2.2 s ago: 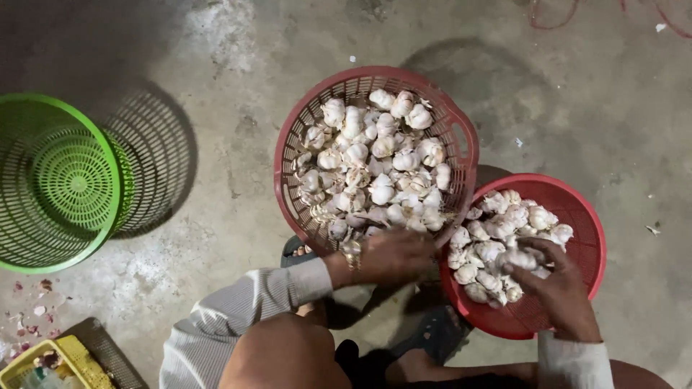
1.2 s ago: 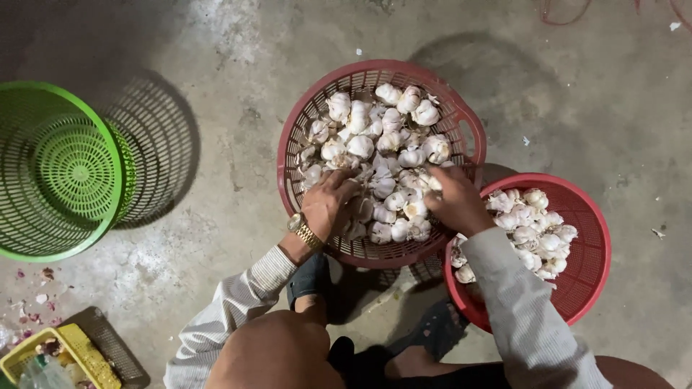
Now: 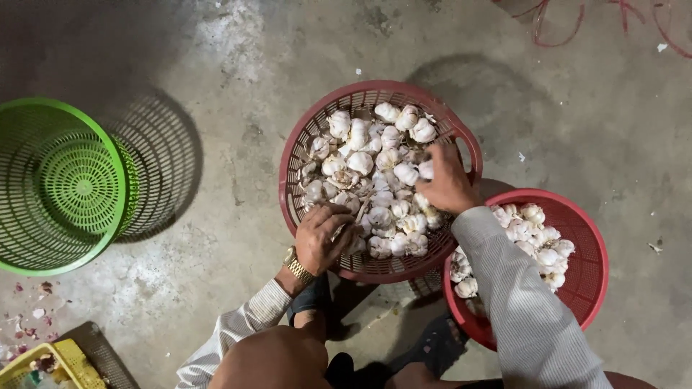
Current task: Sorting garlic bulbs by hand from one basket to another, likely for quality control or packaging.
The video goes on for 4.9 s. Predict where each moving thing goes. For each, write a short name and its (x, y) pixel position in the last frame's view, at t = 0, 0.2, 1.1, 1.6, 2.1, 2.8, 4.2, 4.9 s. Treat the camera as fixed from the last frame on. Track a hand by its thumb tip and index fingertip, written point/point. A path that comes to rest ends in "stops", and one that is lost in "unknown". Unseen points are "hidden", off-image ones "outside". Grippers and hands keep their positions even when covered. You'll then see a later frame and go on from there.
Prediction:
handful of white garlic bulbs: (428, 169) (431, 152) (457, 156) hidden hidden hidden hidden hidden
pair of white garlic bulbs: hidden hidden hidden hidden hidden (358, 161) (459, 197) (516, 251)
left hand: (354, 226)/(352, 221) (345, 222)/(344, 218) (366, 150)/(379, 139) (346, 154)/(369, 132) (393, 297)/(389, 296) (355, 293)/(341, 292) (341, 235)/(335, 225) (342, 236)/(336, 217)
right hand: (422, 181)/(428, 156) (419, 161)/(429, 130) (449, 173)/(467, 147) (499, 249)/(509, 213) (507, 281)/(507, 262) (364, 177)/(349, 161) (452, 184)/(442, 168) (524, 225)/(502, 215)

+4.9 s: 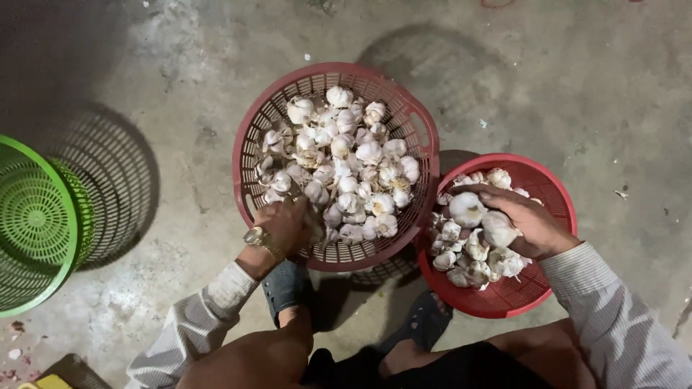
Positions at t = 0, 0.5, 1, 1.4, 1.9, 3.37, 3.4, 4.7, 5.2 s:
pair of white garlic bulbs: (482, 218) (364, 232) (479, 240) hidden hidden hidden hidden hidden hidden
white garlic bulb: hidden hidden hidden hidden (296, 174) (337, 175) (344, 182) hidden hidden
left hand: (312, 229)/(303, 211) (358, 248)/(366, 204) (350, 238)/(378, 234) (322, 167)/(314, 147) (305, 194)/(307, 191) (342, 196)/(334, 159) (349, 202)/(344, 161) (303, 181)/(304, 168) (295, 185)/(288, 154)
right hand: (486, 192)/(465, 185) (378, 256)/(374, 204) (478, 252)/(473, 225) (380, 228)/(390, 232) (356, 224)/(348, 211) (369, 210)/(365, 159) (367, 211)/(362, 161) (367, 187)/(351, 176) (338, 211)/(330, 203)

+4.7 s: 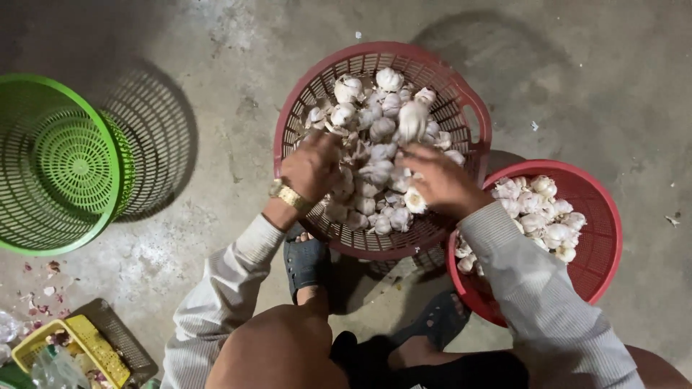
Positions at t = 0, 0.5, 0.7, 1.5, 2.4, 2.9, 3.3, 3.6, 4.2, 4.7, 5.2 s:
handful of white garlic bulbs: hidden hidden hidden hidden (438, 208) (534, 268) hidden hidden hidden hidden hidden
white garlic bulb with stem: hidden hidden hidden hidden hidden hidden hidden hidden (415, 190) (490, 182) (404, 161)
white garlic bulb: hidden hidden hidden hidden hidden hidden hidden hidden (355, 193) (335, 180) (322, 167)
left hand: (341, 163)/(344, 150) (335, 166)/(332, 134) (337, 165)/(338, 129) (354, 200)/(360, 192) (427, 289)/(460, 233) (354, 296)/(365, 290) (340, 213)/(342, 214) (341, 205)/(344, 200) (351, 196)/(364, 177) (339, 193)/(341, 164) (324, 170)/(323, 152)
right hand: (409, 178)/(393, 164) (371, 198)/(364, 189) (376, 201)/(363, 192) (414, 197)/(410, 194) (461, 215)/(446, 192) (539, 291)/(543, 243) (418, 211)/(407, 195) (395, 196)/(393, 190) (425, 183)/(410, 175) (477, 158)/(478, 146) (407, 178)/(411, 155)

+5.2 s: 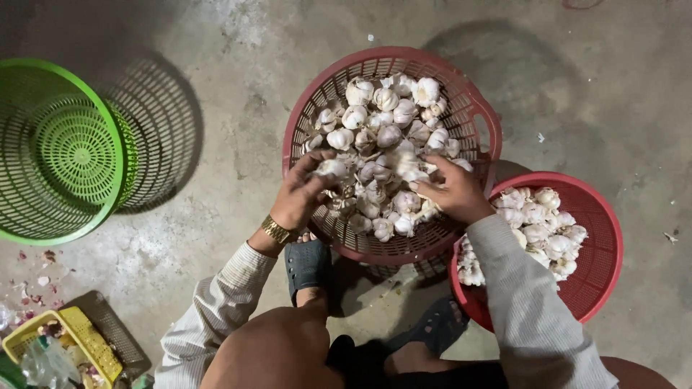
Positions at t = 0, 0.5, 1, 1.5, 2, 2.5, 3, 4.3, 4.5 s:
white garlic bulb: (331, 171) (324, 172) (332, 177) (338, 183) (359, 193) (462, 194) hidden hidden hidden
garlic bulb with long stem: hidden hidden hidden (408, 221) (396, 210) hidden hidden hidden hidden
left hand: (333, 175)/(332, 156) (332, 172)/(327, 157) (340, 186)/(330, 161) (349, 201)/(342, 161) (359, 210)/(352, 172) (351, 200)/(352, 181) (352, 196)/(354, 192) (372, 180)/(375, 165) (366, 178)/(361, 159)
right hand: (415, 186)/(419, 162) (376, 224)/(384, 230) (374, 212)/(361, 187) (390, 201)/(374, 175) (395, 191)/(391, 164) (461, 191)/(458, 173) (443, 189)/(446, 177) (468, 160)/(470, 154) (454, 200)/(445, 182)

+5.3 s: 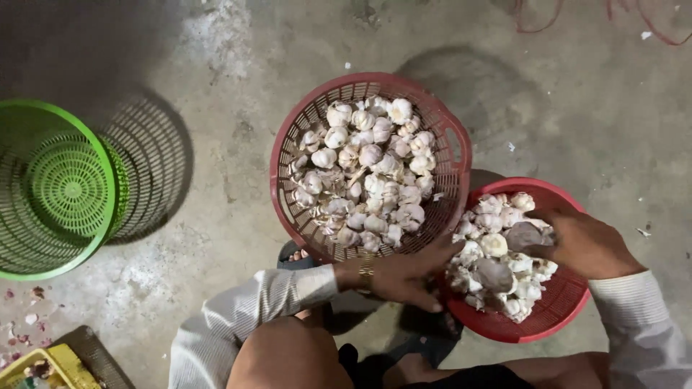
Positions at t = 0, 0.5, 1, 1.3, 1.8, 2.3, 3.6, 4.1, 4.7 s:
white garlic bulb: hidden hidden hidden hidden hidden (363, 224) (527, 248) hidden hidden
left hand: (438, 308)/(462, 241) (312, 195)/(314, 184) (323, 202)/(324, 197) (319, 207)/(323, 201) stops
right hand: (523, 249)/(526, 211) (369, 187)/(382, 162) (342, 245)/(340, 236) (426, 167)/(428, 149) (378, 182)/(378, 164) (360, 219)/(355, 209) (526, 256)/(511, 234) (402, 159)/(396, 142) (386, 193)/(394, 172)

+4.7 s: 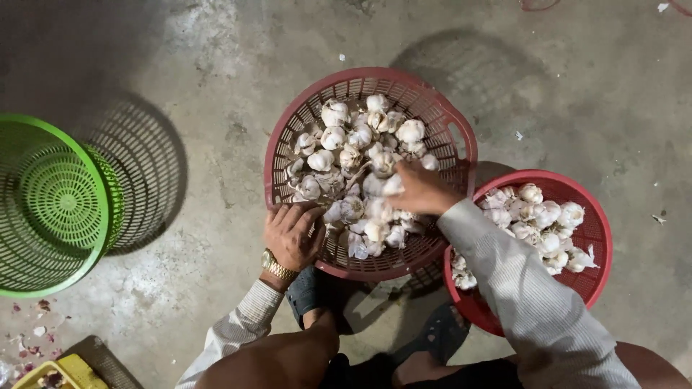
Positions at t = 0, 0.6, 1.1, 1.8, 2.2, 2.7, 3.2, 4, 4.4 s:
left hand: (323, 218)/(324, 213) (324, 220)/(324, 214) (324, 220)/(324, 214) (334, 222)/(331, 213) (376, 276)/(393, 258) (324, 226)/(340, 229) (376, 213)/(370, 218) (294, 194)/(297, 182) (306, 226)/(307, 217)
right hand: (388, 196)/(395, 172) (382, 202)/(372, 182) (383, 200)/(371, 185) (489, 255)/(484, 226) (305, 294)/(290, 242) (319, 317)/(284, 272) (278, 338)/(234, 334) (224, 346)/(188, 293) (185, 369)/(113, 337)

